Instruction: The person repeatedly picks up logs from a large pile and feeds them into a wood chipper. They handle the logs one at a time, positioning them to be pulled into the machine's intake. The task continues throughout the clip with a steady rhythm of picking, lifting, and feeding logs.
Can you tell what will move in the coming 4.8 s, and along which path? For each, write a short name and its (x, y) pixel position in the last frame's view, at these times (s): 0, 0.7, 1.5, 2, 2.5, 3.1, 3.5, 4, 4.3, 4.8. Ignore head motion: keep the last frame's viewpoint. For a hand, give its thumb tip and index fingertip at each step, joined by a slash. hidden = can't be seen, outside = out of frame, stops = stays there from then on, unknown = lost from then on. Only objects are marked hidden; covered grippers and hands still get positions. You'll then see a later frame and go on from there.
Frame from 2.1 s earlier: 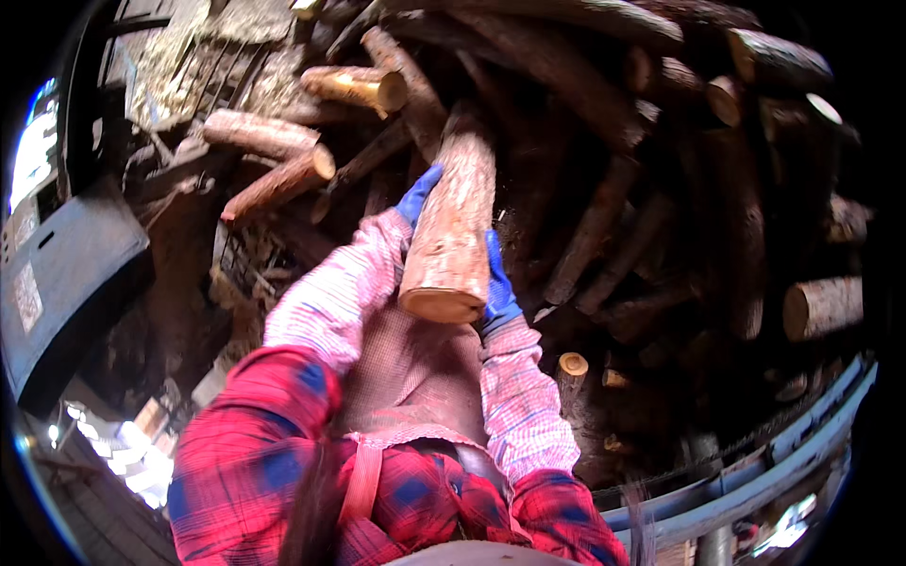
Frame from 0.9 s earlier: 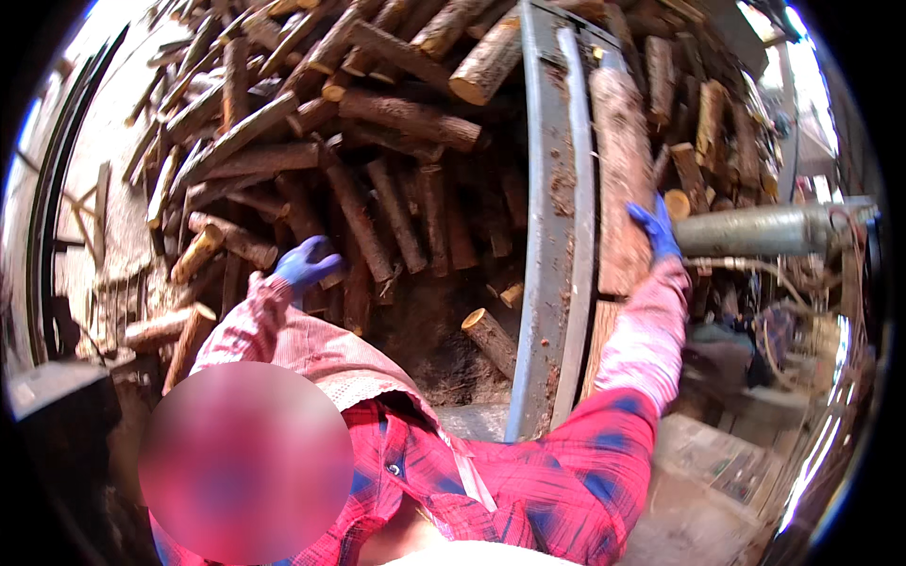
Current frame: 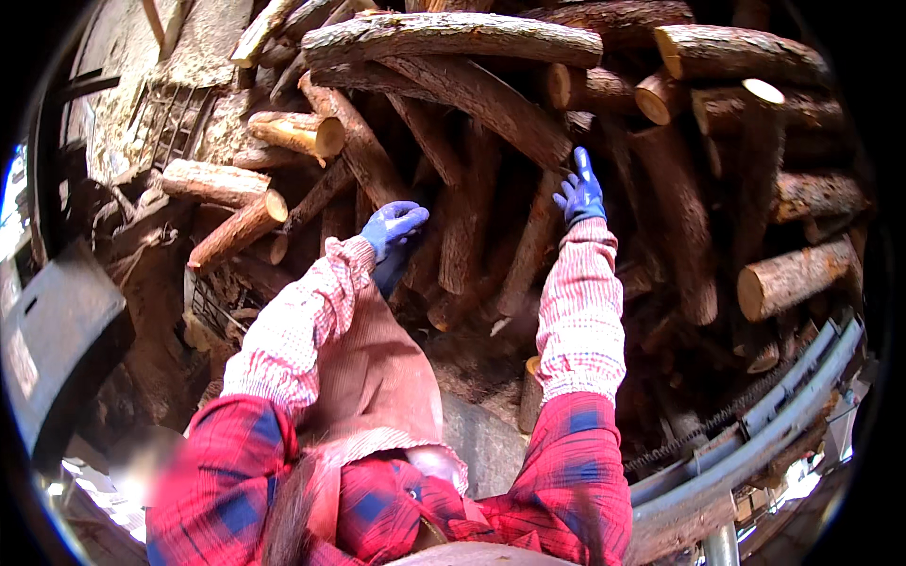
log with orange stripped patches: (481, 102) (360, 214) outside (725, 503) outside stops
knotted flaky-bark log: (467, 212) (467, 212) (467, 212) (467, 212) (467, 212) (450, 306) (450, 323) (492, 424) (593, 509) (709, 562)
left hand: (424, 214)/(423, 211) (363, 168)/(387, 179) outside (354, 345)/(332, 309) (455, 236)/(452, 246) (440, 260)/(441, 270) (446, 294)/(455, 305) (489, 364)/(507, 365) (623, 487)/(628, 471) (587, 560)/(628, 520)
right hand: (586, 149)/(577, 160) (403, 260)/(390, 241) outside (675, 507)/(698, 524) (456, 259)/(494, 246) (484, 294)/(463, 285) (439, 344)/(465, 333) (473, 473)/(477, 441) (507, 509)/(557, 494) (705, 550)/(719, 527)

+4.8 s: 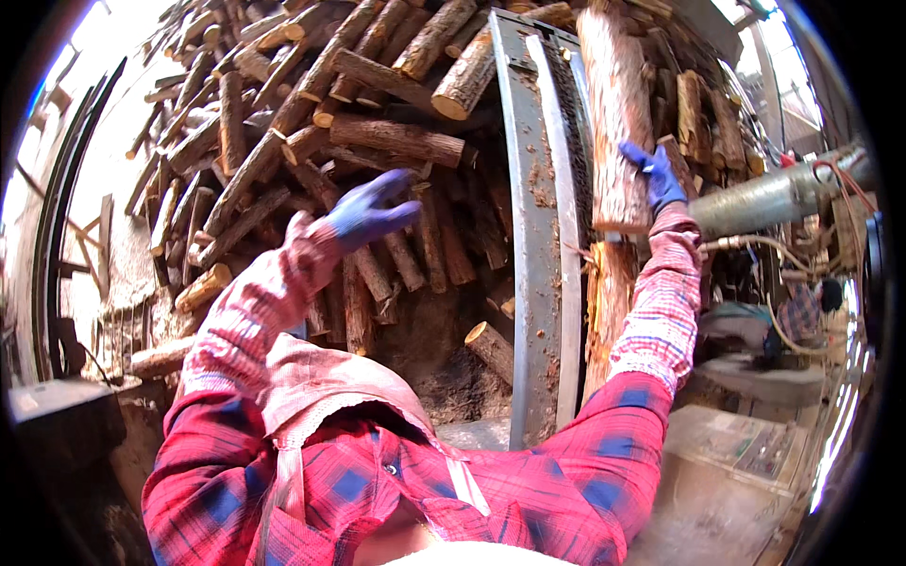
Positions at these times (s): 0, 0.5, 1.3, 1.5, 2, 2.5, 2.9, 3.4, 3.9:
knotted flaky-bark log: (617, 120) (598, 178) (609, 340) stops
orange-brown log with branch stub: (351, 300) (351, 300) (351, 300) (351, 300) (342, 308) (332, 290) (362, 223) (610, 126) (601, 185)
left hand: (419, 211)/(406, 175) (255, 344)/(256, 348) (334, 336)/(336, 343) (335, 339)/(338, 349) (329, 310)/(337, 320) (328, 289)/(337, 305) (346, 234)/(359, 250) (615, 180)/(581, 143) (343, 240)/(325, 243)
right hand: (628, 144)/(624, 142) (619, 208)/(630, 193) (387, 333)/(386, 347) (394, 349)/(392, 356) (366, 347)/(354, 352) (358, 305)/(343, 310) (384, 216)/(356, 220) (621, 107)/(629, 93) (619, 201)/(634, 169)

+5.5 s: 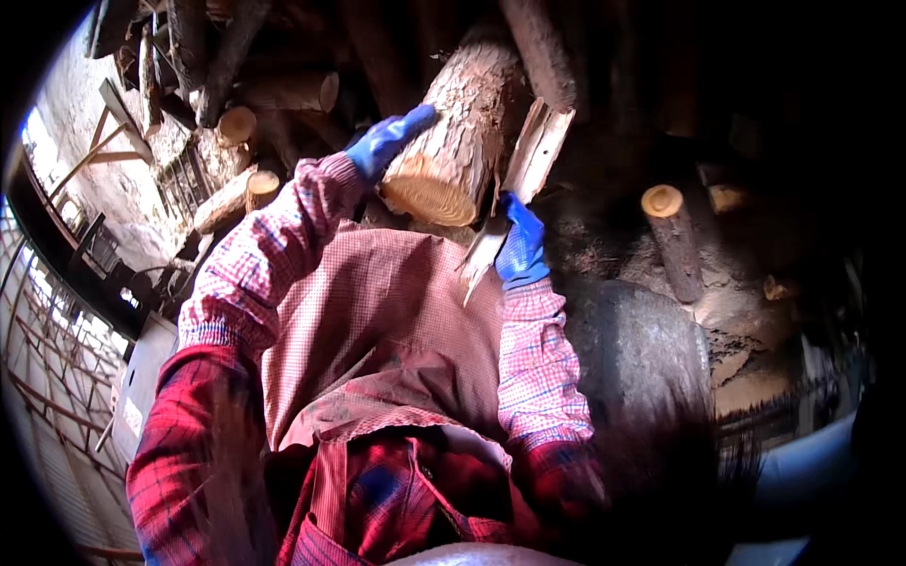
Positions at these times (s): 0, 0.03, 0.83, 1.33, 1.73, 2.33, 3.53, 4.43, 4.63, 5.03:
thick scaly-bark log: (456, 134) (456, 133) (430, 147) (463, 197) (428, 411) hidden hidden outside stops
reddish-brown log: (541, 50) (541, 50) (483, 22) (472, 41) (472, 41) hidden (471, 61) (476, 207) (469, 287) (636, 560)
left hand: (426, 111)/(445, 132) (422, 112)/(443, 127) (405, 138)/(425, 147) (456, 188)/(471, 201) (403, 473)/(438, 412) outside (408, 26)/(386, 38) (457, 298)/(450, 237) (430, 292)/(436, 282) outside/(696, 526)
right hand: (513, 199)/(498, 192) (513, 201)/(496, 192) (539, 48)/(543, 39) (517, 194)/(474, 185) (508, 405)/(443, 360) unknown

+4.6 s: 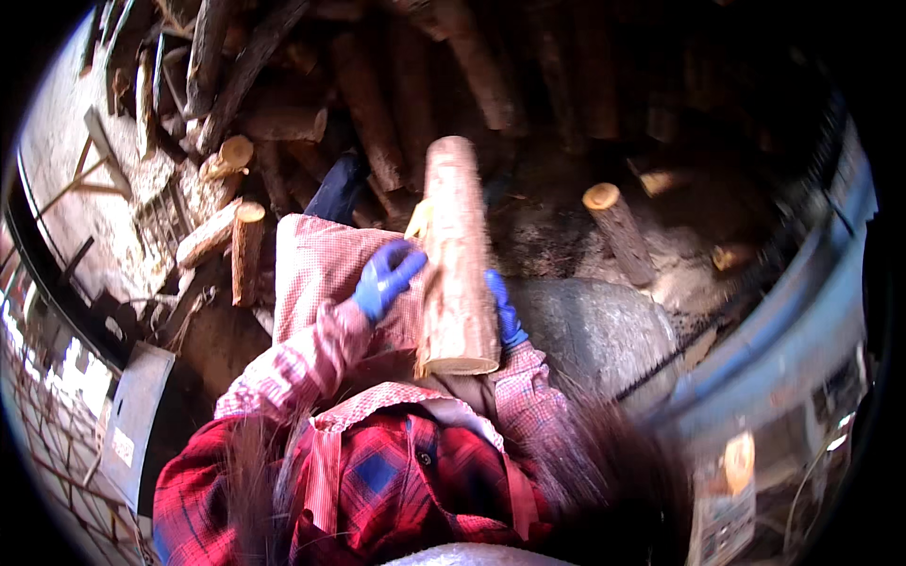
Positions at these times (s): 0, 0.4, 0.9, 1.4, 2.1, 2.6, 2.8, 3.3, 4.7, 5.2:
reddish-brown log: (456, 255) (634, 323) (806, 390) (783, 430) (783, 430) (783, 430) (783, 430) (783, 430) (783, 430) hidden
long reddish log: hidden hidden hidden hidden (413, 112) (431, 105) (436, 103) (429, 187) (774, 509) (726, 499)
short rough-bark log: hidden hidden hidden hidden (369, 138) (388, 129) (388, 130) (375, 181) (419, 394) (413, 369)
left hand: (426, 262)/(428, 261) (645, 321)/(636, 239) (660, 374)/(669, 257) (330, 316)/(342, 322) (347, 213)/(336, 211) (420, 162)/(381, 155) (415, 160)/(380, 153) (383, 194)/(394, 193) (387, 383)/(400, 344) (391, 352)/(403, 313)
right hand: (485, 273)/(456, 265) (627, 451)/(632, 375) (756, 442)/(808, 444) (726, 402)/(791, 367) (447, 189)/(471, 168) (432, 143)/(456, 131) (434, 143)/(456, 131) (445, 174)/(460, 170) (733, 496)/(788, 496) (567, 353)/(580, 310)

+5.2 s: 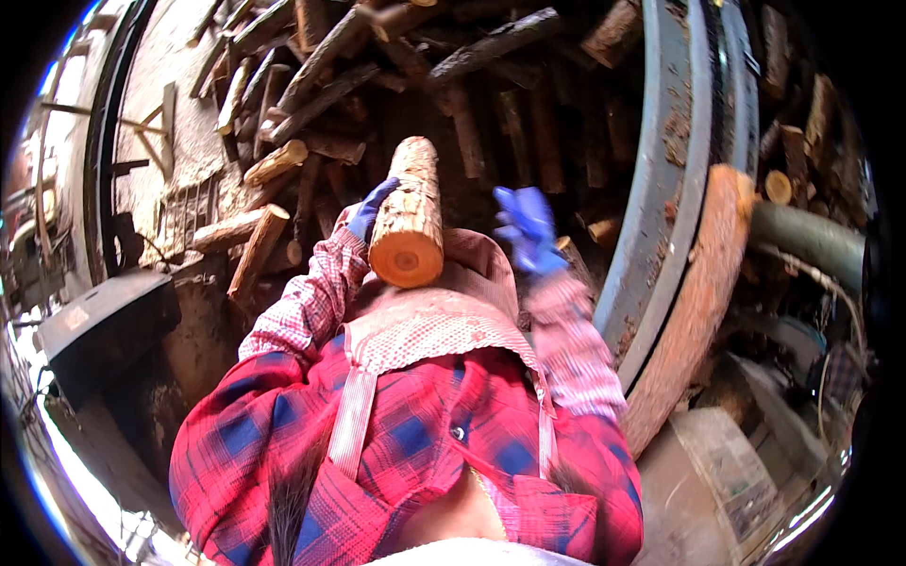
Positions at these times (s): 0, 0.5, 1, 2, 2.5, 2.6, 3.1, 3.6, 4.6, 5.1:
short rough-bark log: (408, 212) (599, 110) (722, 119) (748, 149) (748, 149) (748, 149) (748, 149) (748, 149) (748, 149) hidden
smooth red-brown log: (256, 252) (256, 252) (256, 252) (256, 252) (256, 252) (256, 252) (268, 237) (287, 273) (620, 101) (736, 212)
left hand: (398, 193)/(408, 183) (571, 136)/(562, 85) (364, 192)/(352, 181) (349, 348)/(353, 362) (328, 321)/(333, 321) (337, 314)/(341, 314) (287, 266)/(296, 267) (266, 284)/(274, 279) (611, 142)/(584, 79) (428, 166)/(413, 140)
right hand: (505, 193)/(512, 184) (656, 80)/(611, 59) (719, 116)/(753, 109) (730, 204)/(759, 211) (394, 120)/(405, 120) (347, 141)/(357, 139) (270, 204)/(273, 202) (284, 263)/(291, 251) (643, 156)/(648, 128) (725, 250)/(753, 234)

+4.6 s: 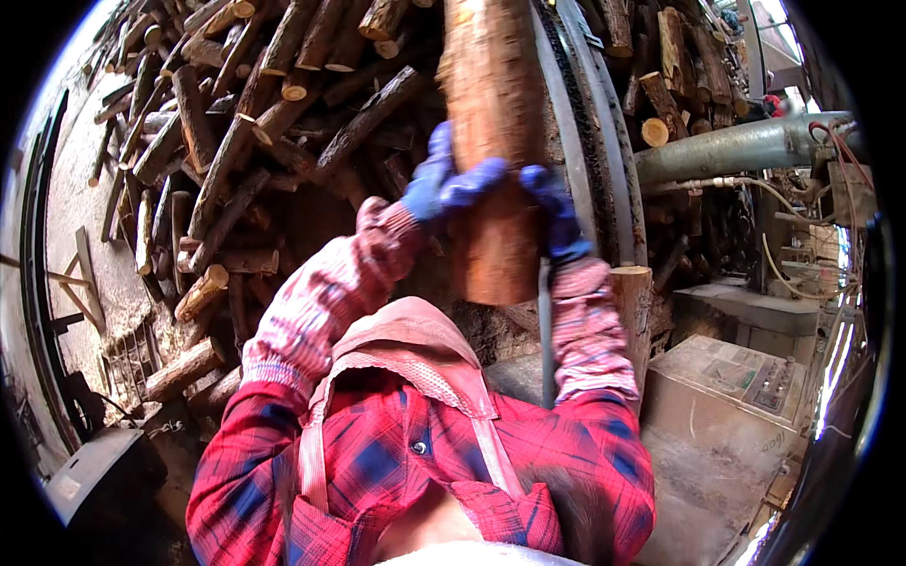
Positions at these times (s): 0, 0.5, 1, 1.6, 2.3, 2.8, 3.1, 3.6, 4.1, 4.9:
smooth red-brown log: (493, 141) (618, 177) hidden hidden hidden hidden hidden (628, 367) (628, 367) hidden
thick log with yellow notch: (285, 356) (285, 356) (285, 356) (285, 356) (303, 377) (255, 407) (210, 378) (390, 214) (623, 218) (595, 247)
left hand: (496, 173)/(458, 129) (351, 249)/(329, 230) (302, 409)/(309, 415) (320, 408)/(339, 403) (333, 422)/(335, 413) (288, 465)/(293, 444) (211, 426)/(219, 391) (362, 239)/(362, 212) (551, 247)/(547, 208) (295, 316)/(300, 323)
right hand: (524, 173)/(521, 148) (624, 211)/(644, 185) (394, 219)/(403, 185) (256, 311)/(260, 302) (256, 321)/(264, 318) (193, 285)/(200, 311) (192, 277)/(186, 288) (419, 182)/(417, 161) (635, 211)/(655, 183) (515, 127)/(532, 82)

